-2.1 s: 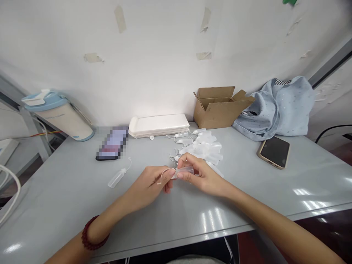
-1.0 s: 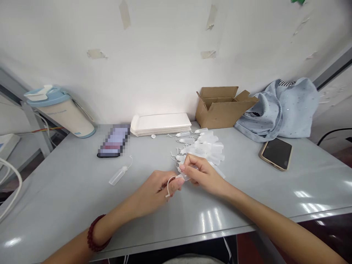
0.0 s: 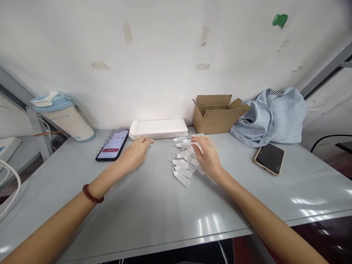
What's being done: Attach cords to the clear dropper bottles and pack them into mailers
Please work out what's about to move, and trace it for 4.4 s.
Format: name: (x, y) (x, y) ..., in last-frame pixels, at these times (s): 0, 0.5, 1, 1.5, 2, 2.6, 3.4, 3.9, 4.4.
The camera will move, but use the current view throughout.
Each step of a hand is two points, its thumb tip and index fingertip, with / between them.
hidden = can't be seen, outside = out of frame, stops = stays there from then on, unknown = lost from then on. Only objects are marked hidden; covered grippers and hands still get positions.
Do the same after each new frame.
clear dropper bottle: (115, 179) (115, 179) (115, 179) (115, 179) (114, 179) (131, 182) (177, 161) (174, 167) (172, 171)
small white bottle cap: (152, 141) (150, 141) (149, 141) (148, 146) (123, 138) (128, 142) (157, 166) (159, 166) (161, 171)
left hand: (145, 149)/(153, 144) (149, 145)/(151, 146) (148, 144)/(150, 141) (150, 147)/(146, 151) (130, 137)/(128, 140) (139, 142)/(136, 145) (167, 167)/(166, 168) (167, 166)/(168, 169) (168, 168)/(164, 179)
right hand: (194, 144)/(191, 143) (191, 149)/(187, 150) (184, 158)/(179, 159) (181, 164)/(176, 166) (111, 185)/(129, 173) (130, 191)/(135, 179) (179, 165)/(172, 156) (176, 171)/(170, 163) (178, 172)/(168, 169)

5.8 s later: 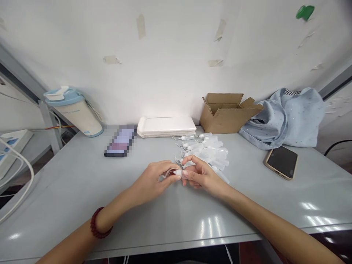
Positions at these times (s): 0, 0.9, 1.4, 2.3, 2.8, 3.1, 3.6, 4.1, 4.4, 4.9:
clear dropper bottle: (188, 171) (190, 183) (185, 168) (184, 172) (184, 169) (188, 166) (191, 164) (191, 166) (190, 168) (190, 169)
small white bottle cap: (178, 172) (182, 181) (176, 168) (177, 173) (177, 169) (181, 164) (184, 162) (185, 164) (184, 166) (184, 167)
left hand: (180, 176)/(182, 179) (181, 184)/(177, 190) (178, 165)/(174, 182) (178, 177)/(170, 184) (179, 170)/(178, 181) (174, 161)/(173, 155) (171, 158)/(171, 158) (172, 159)/(172, 168) (175, 164)/(175, 174) (175, 164)/(174, 174)
right hand: (183, 172)/(184, 166) (183, 171)/(190, 174) (185, 169)/(186, 164) (184, 167)/(197, 175) (183, 173)/(178, 166) (186, 167)/(180, 164) (190, 155)/(192, 173) (189, 158)/(185, 173) (188, 159)/(196, 176) (187, 160)/(196, 177)

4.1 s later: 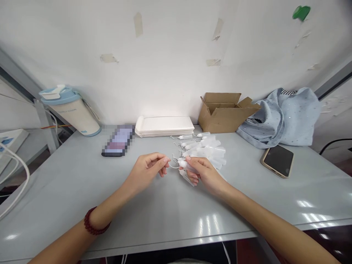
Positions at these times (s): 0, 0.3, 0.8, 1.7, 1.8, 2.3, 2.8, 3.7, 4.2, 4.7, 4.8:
clear dropper bottle: (188, 165) (188, 167) (188, 168) (185, 173) (184, 174) (185, 173) (185, 173) (172, 150) (154, 141) (150, 141) (148, 140)
small white bottle cap: (182, 163) (182, 165) (182, 166) (180, 171) (178, 171) (180, 171) (179, 172) (165, 152) (149, 143) (145, 144) (143, 142)
left hand: (170, 158)/(169, 167) (173, 163)/(173, 173) (173, 163)/(172, 173) (172, 171)/(173, 181) (172, 172)/(174, 181) (173, 171)/(175, 179) (173, 170)/(175, 174) (161, 154)/(159, 158) (148, 148)/(146, 145) (153, 147)/(150, 140) (160, 152)/(161, 150)
right hand: (187, 157)/(182, 172) (186, 158)/(193, 175) (185, 159)/(194, 175) (182, 164)/(195, 177) (182, 165)/(194, 178) (183, 164)/(194, 178) (183, 163)/(196, 176) (186, 158)/(183, 162) (187, 164)/(181, 161) (190, 157)/(186, 154) (190, 155)/(187, 154)

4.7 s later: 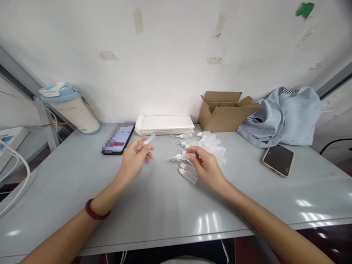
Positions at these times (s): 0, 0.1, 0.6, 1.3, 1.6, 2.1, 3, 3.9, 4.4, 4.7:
clear dropper bottle: (185, 157) (186, 156) (186, 155) (184, 158) (184, 158) (183, 159) (183, 168) (184, 164) (169, 145) (153, 144)
left hand: (153, 146)/(150, 139) (159, 150)/(161, 148) (170, 161)/(171, 165) (171, 159)/(171, 165) (171, 159)/(170, 167) (170, 159)/(170, 168) (174, 167)/(174, 175) (173, 165)/(174, 171) (157, 149)/(157, 155) (145, 146)/(143, 152)
right hand: (190, 156)/(186, 153) (190, 154)/(187, 153) (191, 151)/(188, 155) (189, 152)/(186, 158) (189, 152)/(186, 158) (189, 154)/(186, 159) (184, 164)/(180, 169) (188, 157)/(186, 168) (190, 154)/(189, 160) (186, 167)/(186, 167)

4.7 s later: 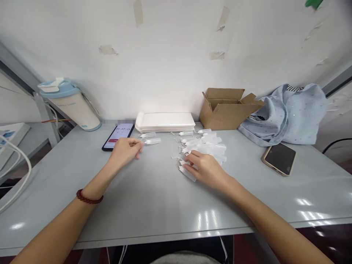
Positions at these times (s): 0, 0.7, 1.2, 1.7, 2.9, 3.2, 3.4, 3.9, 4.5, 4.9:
left hand: (145, 143)/(143, 149) (170, 167)/(174, 165) (168, 159)/(170, 156) (170, 159)/(171, 165) (172, 160)/(172, 169) (171, 161)/(170, 172) (171, 162)/(172, 169) (172, 163)/(172, 173) (173, 165)/(174, 167) (173, 164)/(171, 172)

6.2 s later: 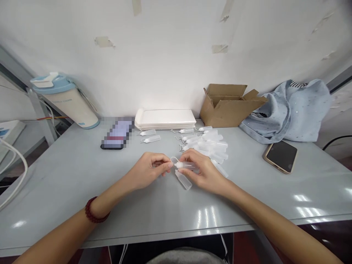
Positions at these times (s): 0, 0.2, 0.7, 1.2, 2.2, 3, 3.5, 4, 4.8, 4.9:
clear dropper bottle: (186, 165) (169, 143) (156, 139) stops
clear dropper bottle: (184, 180) (184, 180) (182, 180) (183, 176) (185, 160) (183, 163) stops
left hand: (173, 163)/(171, 171) (159, 147)/(156, 155) (147, 144)/(144, 151) (146, 142)/(140, 151) (167, 153)/(162, 165) (169, 155)/(164, 166) (170, 156)/(166, 167) stops
right hand: (181, 168)/(180, 161) (185, 158)/(187, 157) (176, 182)/(191, 185) (183, 179)/(193, 183) (184, 164)/(186, 161) (183, 166)/(184, 163) stops

